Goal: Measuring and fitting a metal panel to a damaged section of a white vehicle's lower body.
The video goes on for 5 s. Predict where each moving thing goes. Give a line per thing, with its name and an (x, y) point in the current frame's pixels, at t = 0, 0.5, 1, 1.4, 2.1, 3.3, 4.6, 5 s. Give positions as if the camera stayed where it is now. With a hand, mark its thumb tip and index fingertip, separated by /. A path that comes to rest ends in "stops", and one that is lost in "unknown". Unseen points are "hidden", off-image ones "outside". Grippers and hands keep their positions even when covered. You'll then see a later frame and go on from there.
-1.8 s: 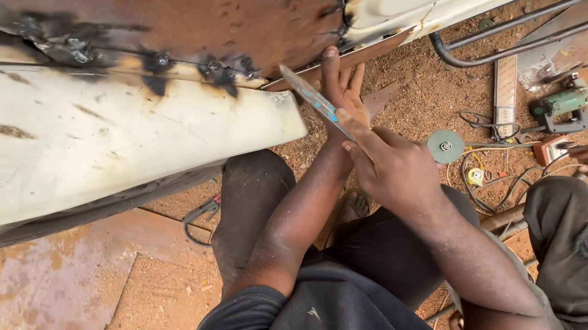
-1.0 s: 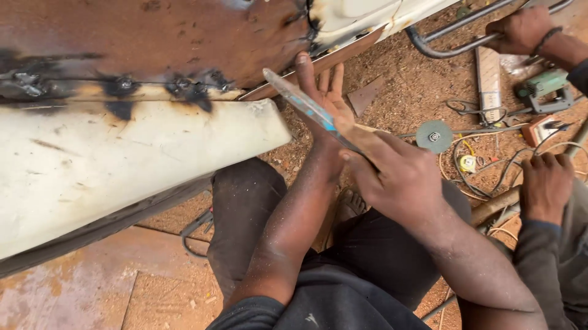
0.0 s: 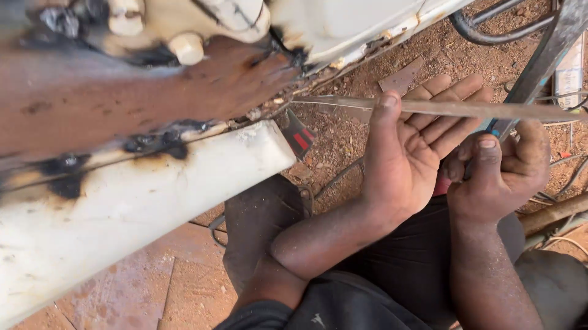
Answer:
rust-brown sheet metal strip: (432, 108) (358, 86) (351, 83) (339, 84) (330, 79) (328, 86) (328, 88) (327, 91)
blue-painted steel chisel: (531, 78) (513, 101) (495, 87) (510, 88) (489, 95) (494, 104) (391, 134) (439, 112)
left hand: (376, 97)/(437, 99) (321, 89)/(358, 72) (335, 89)/(341, 71) (328, 87)/(339, 62) (313, 86)/(333, 67) (307, 93)/(332, 73) (313, 93)/(323, 73) (315, 98)/(324, 79)
right hand: (487, 138)/(512, 114) (484, 138)/(504, 115) (468, 123)/(493, 99) (478, 127)/(501, 103) (466, 135)/(484, 104) (491, 133)/(490, 100) (411, 169)/(402, 142) (447, 136)/(428, 136)

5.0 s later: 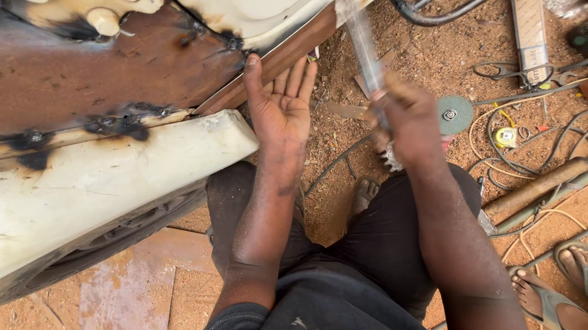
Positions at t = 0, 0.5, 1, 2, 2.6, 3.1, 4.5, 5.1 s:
rust-brown sheet metal strip: (271, 64) (269, 65) (268, 65) (275, 68) (287, 57) (277, 44) (346, 62) (272, 37)
blue-painted steel chisel: (369, 69) (387, 67) (366, 71) (355, 72) (398, 2) outside (426, 24) outside
left hand: (253, 64)/(274, 59) (248, 65)/(270, 55) (260, 78)/(269, 66) (283, 73)/(282, 81) (293, 168)/(287, 128) (262, 124)/(268, 113) (264, 117)/(261, 115) (268, 124)/(269, 119)
right hand: (380, 87)/(368, 92) (393, 89)/(383, 70) (372, 103)/(369, 73) (346, 80)/(341, 81) (347, 27)/(361, 25) (346, 10)/(356, 11) (410, 27)/(410, 29) (351, 13)/(367, 12)

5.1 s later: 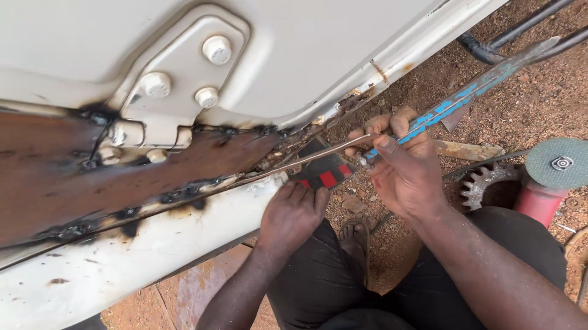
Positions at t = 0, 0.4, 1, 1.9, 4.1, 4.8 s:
rust-brown sheet metal strip: (308, 159) (314, 146) (307, 143) (302, 147) hidden hidden
blue-painted steel chisel: (455, 101) (427, 98) (407, 98) (401, 104) hidden hidden
left hand: (312, 199)/(313, 196) (311, 203)/(311, 202) (310, 202)/(311, 203) (306, 213)/(309, 206) (316, 211)/(313, 217) (316, 221)/(313, 224)
right hand: (381, 138)/(398, 134) (381, 119)/(393, 120) (372, 111)/(382, 112) (362, 114)/(370, 116) unknown

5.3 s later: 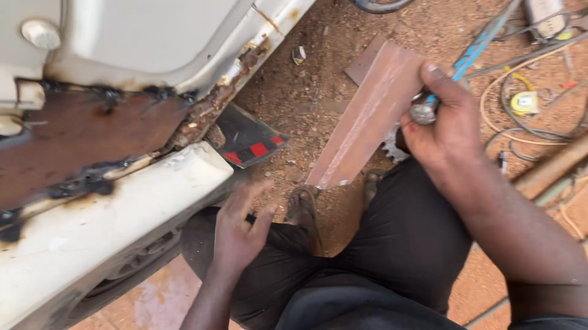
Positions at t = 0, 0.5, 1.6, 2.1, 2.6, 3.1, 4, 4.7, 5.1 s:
rust-brown sheet metal strip: (367, 115) (320, 145) (209, 92) (208, 84) (201, 86) (226, 79) (219, 88) (234, 76) (211, 93)
blue-painted steel chisel: (475, 50) (425, 104) (303, 17) (279, 15) (274, 13) outside outside outside (300, 7)
left hand: (276, 205)/(269, 182) (280, 179)/(278, 162) (155, 132)/(162, 119) (155, 129)/(158, 122) (217, 207)/(210, 184) (218, 95)/(230, 90) (217, 117)/(229, 98) (235, 94)/(246, 81) (210, 111)/(226, 92)
right hand: (429, 67)/(425, 66) (388, 115)/(395, 115) (255, 50)/(255, 37) (248, 43)/(259, 27) (248, 38)/(250, 23) (269, 29)/(270, 10) (266, 31)/(269, 19) (288, 16)/(293, 5) (259, 34)/(262, 22)

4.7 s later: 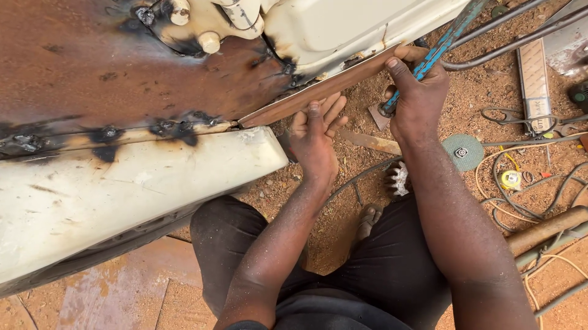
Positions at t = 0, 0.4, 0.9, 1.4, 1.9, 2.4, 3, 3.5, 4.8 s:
rust-brown sheet metal strip: (320, 90) (300, 98) (287, 101) (287, 97) (306, 96) (318, 93) (328, 95) (328, 88) (319, 95)
blue-painted steel chisel: (434, 55) (415, 59) (415, 59) (409, 57) (423, 55) (428, 53) (442, 54) (451, 54) (429, 57)
left hand: (313, 105)/(324, 98) (291, 113)/(307, 101) (290, 113)/(307, 103) (301, 97)/(316, 89) (321, 95)/(337, 87) (331, 95)/(348, 89) (341, 95)/(352, 87) (338, 91)/(355, 85) (333, 98)/(345, 91)
right hand: (391, 60)/(398, 54) (369, 66)/(376, 58) (361, 71)/(368, 64) (358, 64)/(365, 59) (378, 62)/(384, 57) (385, 61)/(391, 55) (395, 62)/(401, 55) (403, 59)/(409, 54) (387, 67)/(391, 59)

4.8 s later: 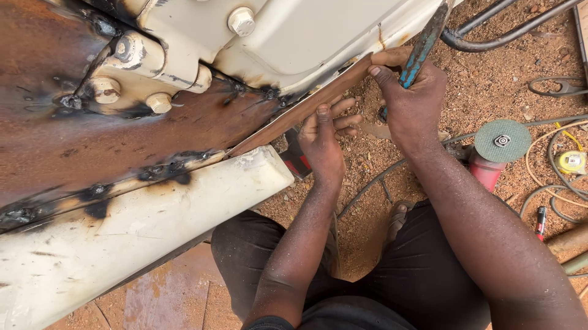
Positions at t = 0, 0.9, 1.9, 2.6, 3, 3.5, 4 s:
rust-brown sheet metal strip: (305, 107) (304, 102) (298, 103) (289, 102) stops
blue-painted steel chisel: (420, 53) (423, 61) (402, 50) (387, 49) (392, 50) (380, 50) (379, 51)
left hand: (321, 107)/(336, 97) (325, 102)/(332, 86) (329, 221)/(326, 194) (289, 181)/(293, 167) (294, 177)/(295, 169) (296, 181)/(296, 172) (287, 185)/(302, 169)
right hand: (374, 69)/(376, 61) (380, 66)/(384, 62) (372, 62)/(375, 56) (359, 66)/(362, 59) (364, 63)/(365, 56) (358, 57)/(361, 52) (354, 56)/(361, 50)

